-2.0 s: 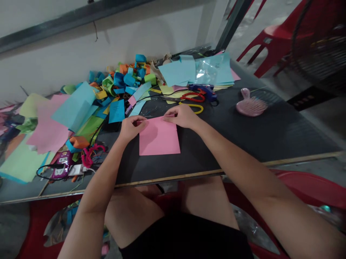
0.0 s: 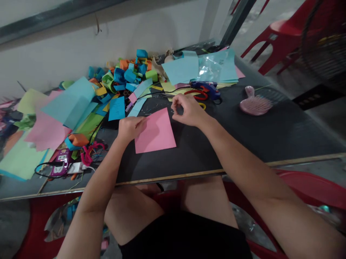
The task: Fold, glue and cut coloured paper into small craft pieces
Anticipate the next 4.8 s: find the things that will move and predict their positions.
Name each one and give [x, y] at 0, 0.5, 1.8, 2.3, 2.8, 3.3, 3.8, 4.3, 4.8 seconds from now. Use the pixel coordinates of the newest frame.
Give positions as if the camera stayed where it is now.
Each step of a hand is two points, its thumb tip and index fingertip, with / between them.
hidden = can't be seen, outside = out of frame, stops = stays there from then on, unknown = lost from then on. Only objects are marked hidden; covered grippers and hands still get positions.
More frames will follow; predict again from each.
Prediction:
folded pink paper sheet: [156, 133] [159, 113] [151, 113] [152, 107] [145, 101] [147, 104] [150, 109] stops
left hand: [147, 120]/[145, 123] [144, 112]/[143, 112] [137, 108]/[136, 110] [141, 110]/[140, 109] [126, 107]/[128, 109] [143, 120]/[149, 115] [154, 122]/[155, 119] [154, 122]/[158, 122] [150, 119]/[153, 119]
right hand: [174, 115]/[173, 107] [168, 101]/[171, 97] [159, 111]/[163, 115] [163, 106]/[163, 108] [160, 111]/[163, 102] [163, 113]/[161, 112] [162, 118]/[160, 119] [163, 121]/[162, 121] [169, 117]/[168, 116]

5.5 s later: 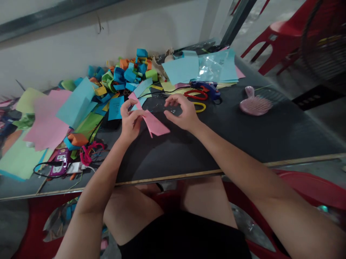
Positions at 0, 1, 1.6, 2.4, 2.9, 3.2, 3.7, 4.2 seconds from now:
folded pink paper sheet: [153, 124] [154, 108] [151, 112] [149, 114] [151, 114] [149, 113] [155, 109] [155, 114]
left hand: [142, 115]/[144, 115] [143, 120]/[147, 115] [152, 122]/[155, 119] [151, 123]/[154, 121] [151, 124]/[154, 121] [146, 121]/[149, 118] [143, 116]/[144, 115] [138, 114]/[141, 117]
right hand: [166, 113]/[166, 103] [168, 106]/[164, 109] [163, 121]/[163, 121] [164, 120]/[165, 119] [167, 119]/[167, 120] [171, 117]/[171, 116] [174, 112]/[174, 107] [170, 109]/[169, 109]

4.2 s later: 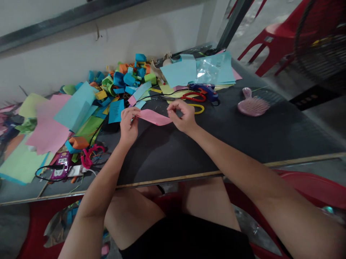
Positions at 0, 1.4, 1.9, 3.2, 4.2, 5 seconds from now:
folded pink paper sheet: [154, 117] [154, 133] [156, 140] [155, 140] [151, 131] [156, 123]
left hand: [138, 117]/[141, 120] [146, 118]/[142, 116] [151, 124]/[154, 122] [150, 124]/[155, 126] [143, 119]/[145, 119] [154, 122]/[144, 111]
right hand: [169, 111]/[169, 112] [158, 123]/[166, 120] [159, 124]/[158, 116] [161, 123]/[160, 116] [172, 114]/[173, 107] [158, 115]/[161, 119]

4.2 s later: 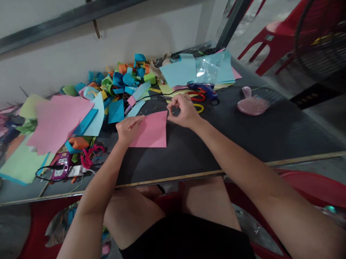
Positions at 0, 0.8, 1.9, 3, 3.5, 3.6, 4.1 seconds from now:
folded pink paper sheet: [150, 131] [155, 123] [160, 128] [166, 142] [162, 140] [159, 134] [162, 140]
left hand: [142, 119]/[144, 119] [153, 121]/[143, 110] [149, 119]/[150, 122] [152, 122]/[151, 121] [140, 112]/[148, 116] [136, 110]/[146, 117] [155, 127]/[151, 128]
right hand: [172, 114]/[172, 106] [157, 115]/[160, 119] [161, 108]/[158, 111] [156, 121]/[157, 125] [155, 118]/[155, 121] [158, 112]/[156, 115] [158, 110]/[161, 120]

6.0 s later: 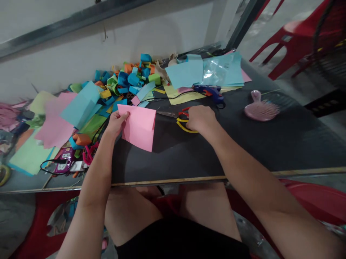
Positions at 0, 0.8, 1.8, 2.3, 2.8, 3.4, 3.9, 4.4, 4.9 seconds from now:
folded pink paper sheet: [138, 127] [125, 117] [124, 114] [129, 119] [131, 127] [127, 120] [124, 111] [123, 106] [122, 102]
scissors with red and yellow handles: [179, 118] [168, 123] [168, 126] [170, 123] [170, 128] [167, 125] [161, 123] [158, 126] [157, 126]
left hand: [129, 113]/[128, 114] [112, 105]/[113, 109] [110, 104]/[111, 108] [118, 108]/[118, 109] [123, 111]/[122, 114] [122, 111]/[105, 94] [139, 111]/[133, 97] [135, 110]/[132, 96] [135, 110]/[130, 96]
right hand: [187, 128]/[186, 123] [182, 119]/[167, 137] [182, 111]/[170, 144] [186, 107]/[171, 140] [185, 112]/[175, 146] [179, 112]/[169, 142] [171, 112]/[158, 141] [171, 113]/[152, 142] [169, 114]/[150, 144]

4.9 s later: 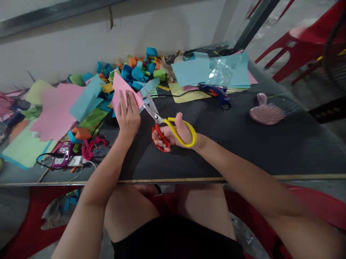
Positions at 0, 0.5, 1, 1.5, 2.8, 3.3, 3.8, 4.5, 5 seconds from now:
folded pink paper sheet: [124, 96] [125, 99] [123, 98] [126, 99] [143, 101] [156, 109] [159, 112] [157, 112] [155, 109]
scissors with red and yellow handles: [163, 123] [162, 123] [161, 123] [161, 122] [183, 107] [188, 106] stops
left hand: [138, 105]/[133, 91] [140, 107]/[134, 90] [138, 109]/[131, 91] [140, 110]/[134, 93] [139, 115]/[148, 105] [149, 120]/[157, 112] [147, 118]/[158, 114] [157, 123]/[160, 117] [152, 125]/[159, 115]
right hand: [175, 111]/[153, 141] [174, 110]/[154, 140] [171, 112]/[151, 139] [170, 111]/[151, 139] [185, 111]/[193, 109] [165, 113]/[161, 106] [167, 111]/[161, 112] [164, 113]/[162, 118] [165, 113]/[162, 112]

